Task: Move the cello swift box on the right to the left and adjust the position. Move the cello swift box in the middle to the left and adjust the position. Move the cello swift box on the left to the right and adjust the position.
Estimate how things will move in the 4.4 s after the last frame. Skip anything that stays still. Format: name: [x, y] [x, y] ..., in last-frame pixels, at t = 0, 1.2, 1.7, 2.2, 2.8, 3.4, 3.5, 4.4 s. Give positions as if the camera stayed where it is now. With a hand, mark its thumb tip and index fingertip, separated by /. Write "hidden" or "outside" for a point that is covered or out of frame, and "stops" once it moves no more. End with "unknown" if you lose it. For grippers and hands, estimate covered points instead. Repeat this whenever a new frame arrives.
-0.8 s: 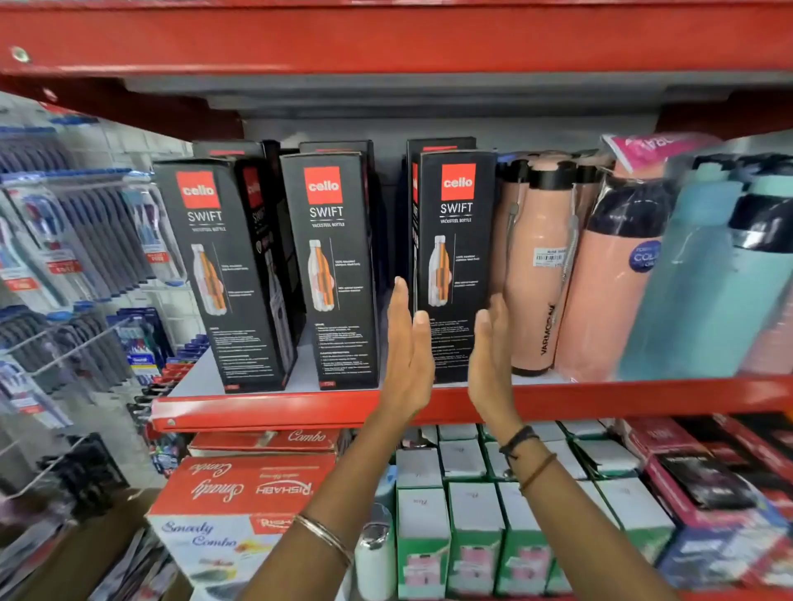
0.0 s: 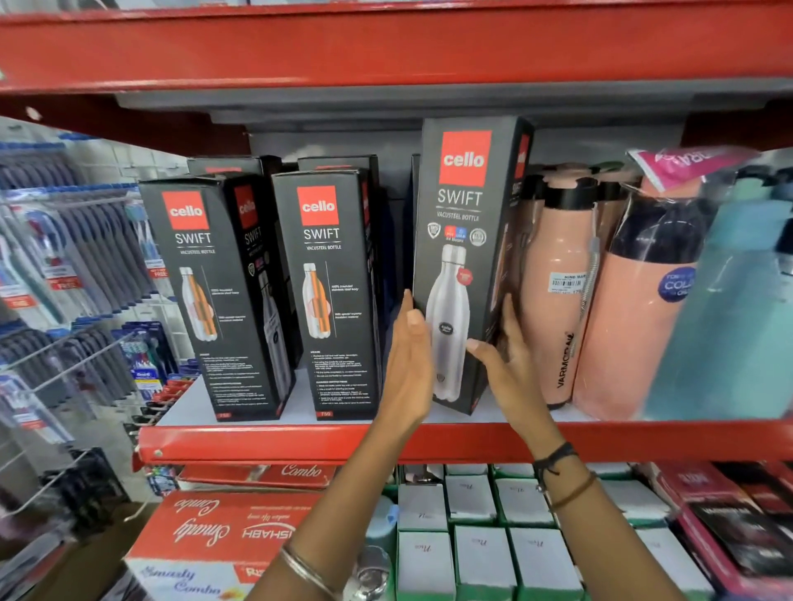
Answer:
black Cello Swift bottle box: [468, 263] [457, 292] stops
black Cello Swift bottle box: [331, 295] [334, 290] [331, 257] [331, 294] stops
black Cello Swift bottle box: [221, 297] [221, 297] [221, 297] [221, 297] [221, 297] [213, 270] [209, 271] [207, 299]
left hand: [420, 308]/[408, 287] [284, 344]/[305, 321] [252, 305]/[276, 284] [273, 355]/[300, 327] [159, 352]/[170, 322] [66, 327]/[160, 292] [79, 316]/[148, 282] [116, 376]/[177, 333]
right hand: [467, 341]/[498, 294] [342, 364]/[377, 330] [327, 350]/[382, 292] [356, 371]/[381, 331] [225, 390]/[267, 338] [193, 356]/[281, 301] [204, 353]/[275, 298] [261, 366]/[257, 352]

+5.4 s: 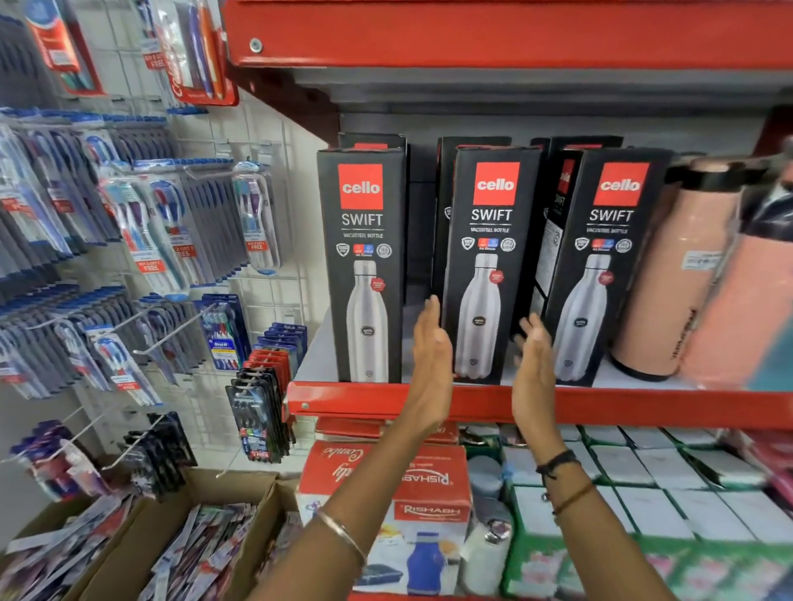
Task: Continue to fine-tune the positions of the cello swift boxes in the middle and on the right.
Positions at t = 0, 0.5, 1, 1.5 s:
left hand: [442, 319]/[434, 300] [444, 333]/[452, 303] [511, 349]/[511, 314] [590, 308]/[546, 288]
right hand: [535, 332]/[531, 310] [554, 338]/[511, 331] [636, 350]/[591, 328] [655, 323]/[613, 311]

